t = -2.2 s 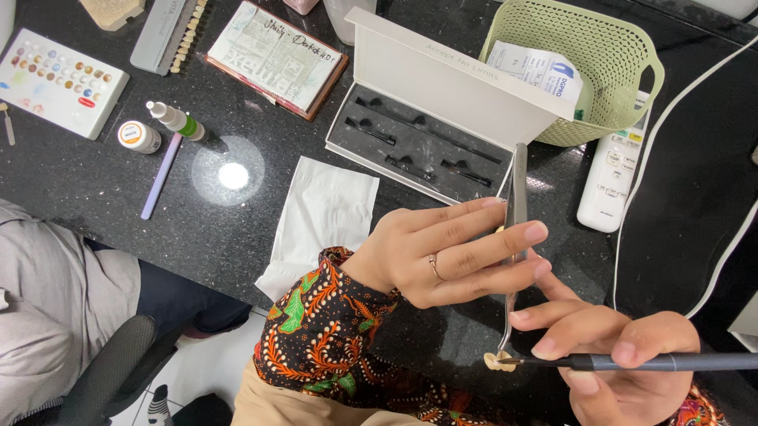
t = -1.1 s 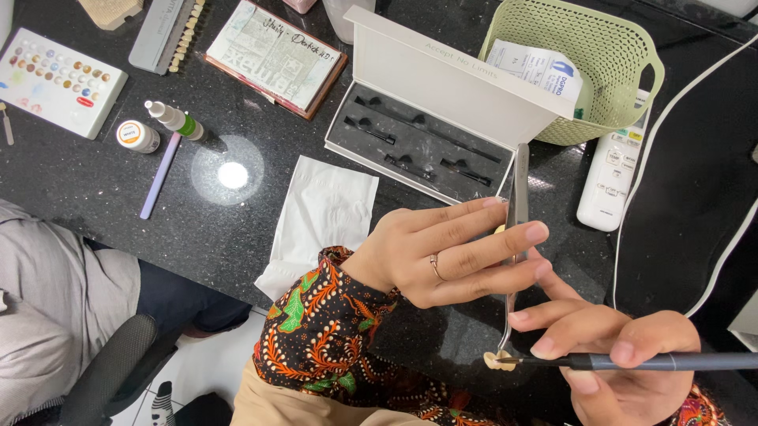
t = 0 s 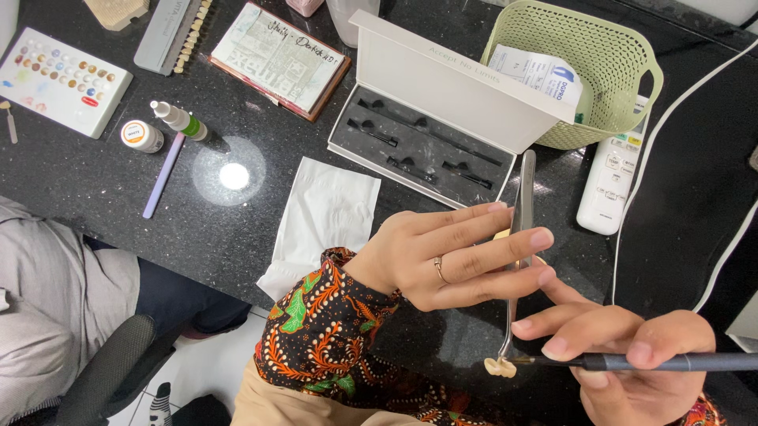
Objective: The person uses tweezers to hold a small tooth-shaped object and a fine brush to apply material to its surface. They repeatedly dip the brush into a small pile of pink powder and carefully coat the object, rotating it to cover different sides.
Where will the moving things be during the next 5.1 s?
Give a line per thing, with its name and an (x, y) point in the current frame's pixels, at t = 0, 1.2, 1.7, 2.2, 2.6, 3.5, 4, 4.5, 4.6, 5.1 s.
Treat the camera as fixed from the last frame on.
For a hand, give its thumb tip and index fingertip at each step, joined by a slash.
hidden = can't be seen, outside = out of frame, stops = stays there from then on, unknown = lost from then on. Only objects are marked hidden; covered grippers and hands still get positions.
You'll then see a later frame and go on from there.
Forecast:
small tooth-shaped dental bridge: (500, 368) (499, 372) (498, 371) (499, 371) (499, 371) (499, 371) (499, 372) (500, 371) (500, 371) (516, 364)
fine dark-handled brush: (642, 361) (634, 361) (633, 364) (631, 364) (631, 366) (631, 368) (631, 368) (630, 370) (630, 370) (658, 353)
left hand: (509, 259)/(550, 262) (516, 267)/(558, 272) (517, 268)/(554, 271) (518, 268)/(554, 268) (519, 270)/(556, 269) (516, 266)/(556, 271) (513, 265)/(557, 271) (513, 265)/(557, 271) (513, 265)/(556, 271) (513, 255)/(554, 258)
right hand: (587, 351)/(635, 338) (583, 357)/(623, 341) (580, 356)/(621, 344) (581, 355)/(620, 344) (579, 355)/(620, 346) (579, 352)/(621, 350) (578, 351)/(618, 350) (576, 354)/(617, 353) (574, 353)/(619, 352) (608, 351)/(653, 324)

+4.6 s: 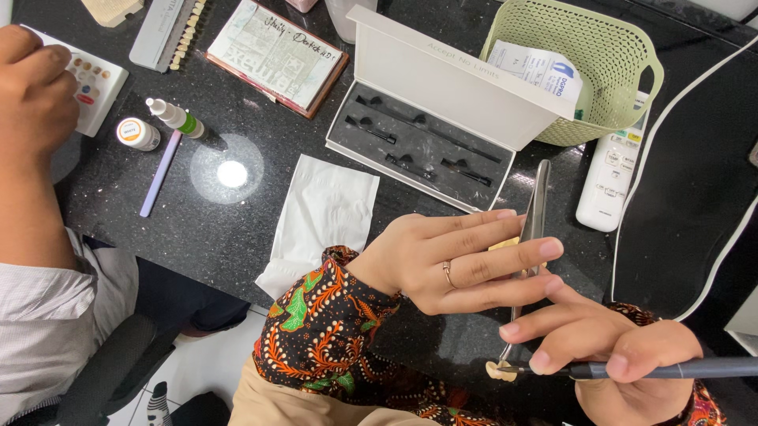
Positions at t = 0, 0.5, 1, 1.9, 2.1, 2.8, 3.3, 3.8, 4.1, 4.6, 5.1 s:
metal tweezers: (529, 260) (518, 252) (511, 244) stops
small tooth-shaped dental bridge: (501, 372) (518, 365) stops
fine dark-handled brush: (634, 370) (662, 354) (658, 361) (652, 362) (653, 360) (654, 362) (655, 363) (656, 353) (651, 356) stops
left hand: (515, 264)/(559, 271) (515, 254)/(557, 258) (509, 247)/(552, 258) (509, 245)/(551, 255) (511, 248)/(551, 255) (509, 249)/(546, 257) (509, 247)/(544, 255) (508, 248)/(550, 257) stops
right hand: (576, 352)/(622, 352) (611, 351)/(657, 324) (601, 355)/(645, 331) (593, 353)/(638, 334) (594, 352)/(638, 333) (597, 353)/(639, 337) (597, 352)/(640, 332) (601, 348)/(640, 326) (594, 350)/(635, 330) stops

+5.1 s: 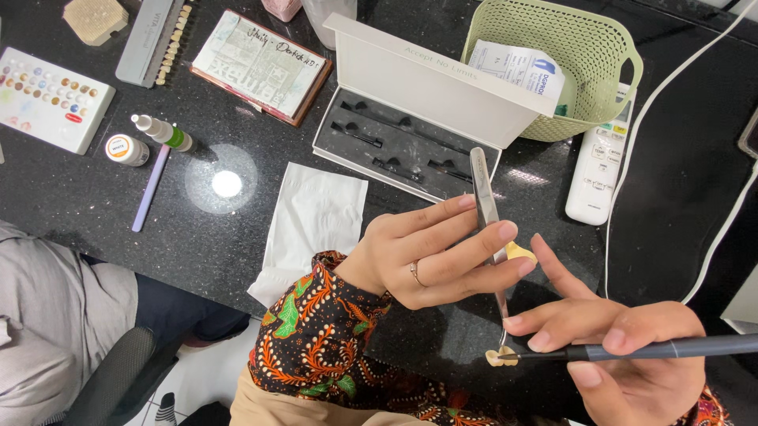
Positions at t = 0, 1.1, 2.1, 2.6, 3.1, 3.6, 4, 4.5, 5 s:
metal tweezers: (496, 245) (420, 162) (424, 174) (422, 174) (426, 176) (431, 176) (429, 181) (470, 310) (496, 314)
small tooth-shaped dental bridge: (502, 357) (498, 203) (409, 76) (409, 76) (412, 79) (405, 83) (409, 89) (464, 198) (477, 216)
fine dark-handled brush: (635, 350) (653, 269) (527, 288) (531, 286) (537, 284) (542, 283) (546, 280) (547, 277) (563, 281)
left hand: (494, 251)/(533, 256) (439, 155)/(450, 139) (432, 168)/(434, 159) (423, 166)/(430, 158) (427, 170)/(437, 161) (432, 172)/(445, 157) (422, 170)/(445, 165) (456, 293)/(463, 289) (490, 321)/(493, 311)
right hand: (581, 345)/(618, 325) (649, 285)/(651, 269) (469, 294)/(476, 281) (471, 291)/(479, 278) (477, 291)/(482, 276) (488, 291)/(488, 278) (490, 285)/(491, 276) (496, 306)/(492, 302) (550, 311)/(546, 314)

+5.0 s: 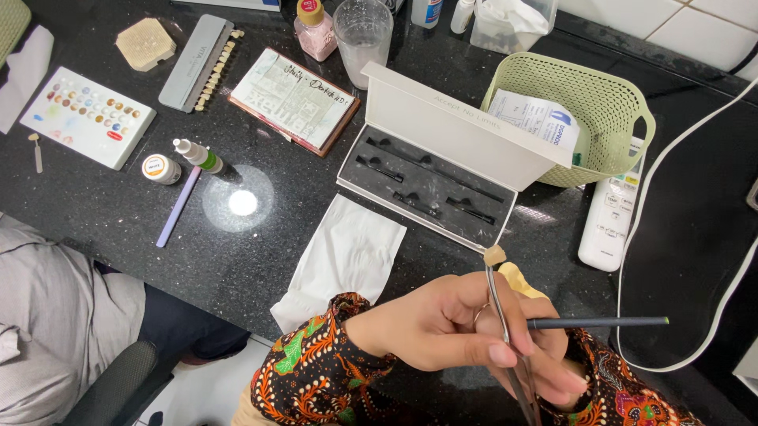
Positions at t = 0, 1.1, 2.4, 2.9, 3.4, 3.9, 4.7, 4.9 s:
metal tweezers: (510, 351) (468, 248) (465, 227) (462, 230) (502, 334) (497, 361) (500, 371) (500, 371)
small tooth-shaped dental bridge: (494, 256) (446, 168) (449, 154) (448, 157) (530, 288) (527, 310) stops
fine dark-handled brush: (568, 322) (544, 335) (497, 350) (529, 330) (706, 351) (673, 408) (674, 388) (673, 384)
left hand: (505, 358)/(508, 349) (453, 238)/(469, 249) (449, 221)/(475, 215) (449, 227)/(473, 224) (494, 329)/(512, 341) (491, 346)/(505, 361) (493, 357)/(502, 368) (493, 359)/(502, 369)
right hand: (556, 351)/(552, 354) (490, 329)/(491, 315) (452, 339)/(458, 326) (507, 319)/(501, 304) (679, 349)/(676, 321) (661, 403)/(674, 370) (658, 379)/(658, 343) (656, 376)/(658, 340)

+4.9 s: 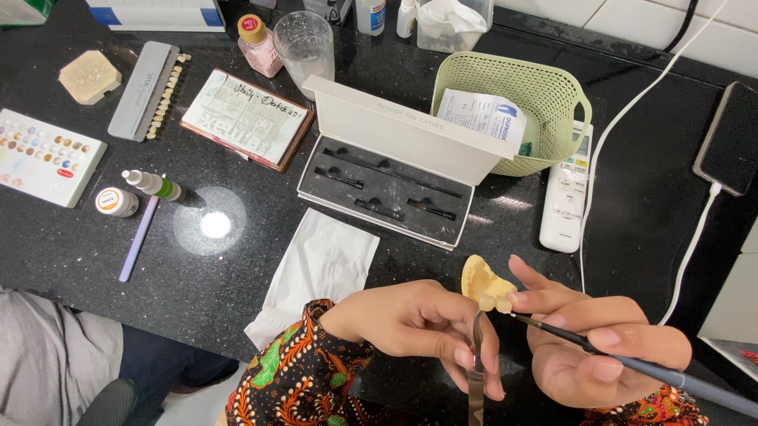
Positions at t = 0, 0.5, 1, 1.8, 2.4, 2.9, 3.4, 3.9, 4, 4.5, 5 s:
fine dark-handled brush: (634, 363) (633, 364) (635, 363) (634, 368) (595, 375) stops
right hand: (617, 357)/(618, 322) (615, 359)/(617, 323) (615, 355)/(617, 321) (618, 360)/(615, 326) (575, 373)/(590, 340) (570, 370)/(590, 340) (586, 374)/(595, 339) stops

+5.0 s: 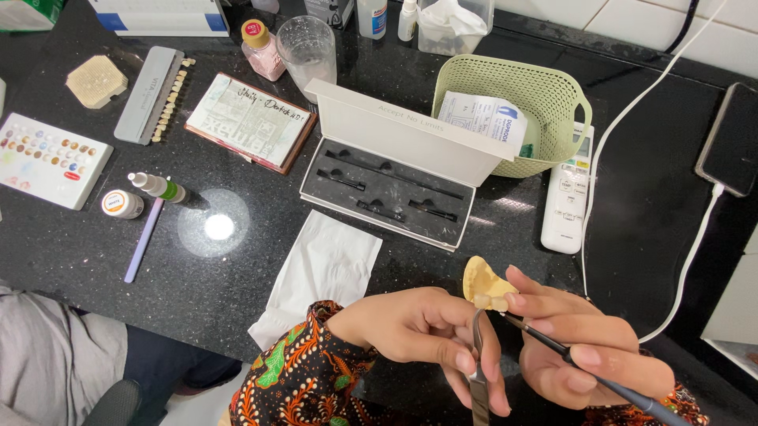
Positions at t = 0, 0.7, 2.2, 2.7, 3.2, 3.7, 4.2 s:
fine dark-handled brush: (598, 376) (594, 376) (573, 375) stops
right hand: (587, 377)/(594, 340) (575, 375)/(589, 341) (562, 391)/(585, 350) (560, 386)/(586, 351) (563, 384)/(586, 348) (563, 385)/(589, 353) (568, 389)/(590, 351)

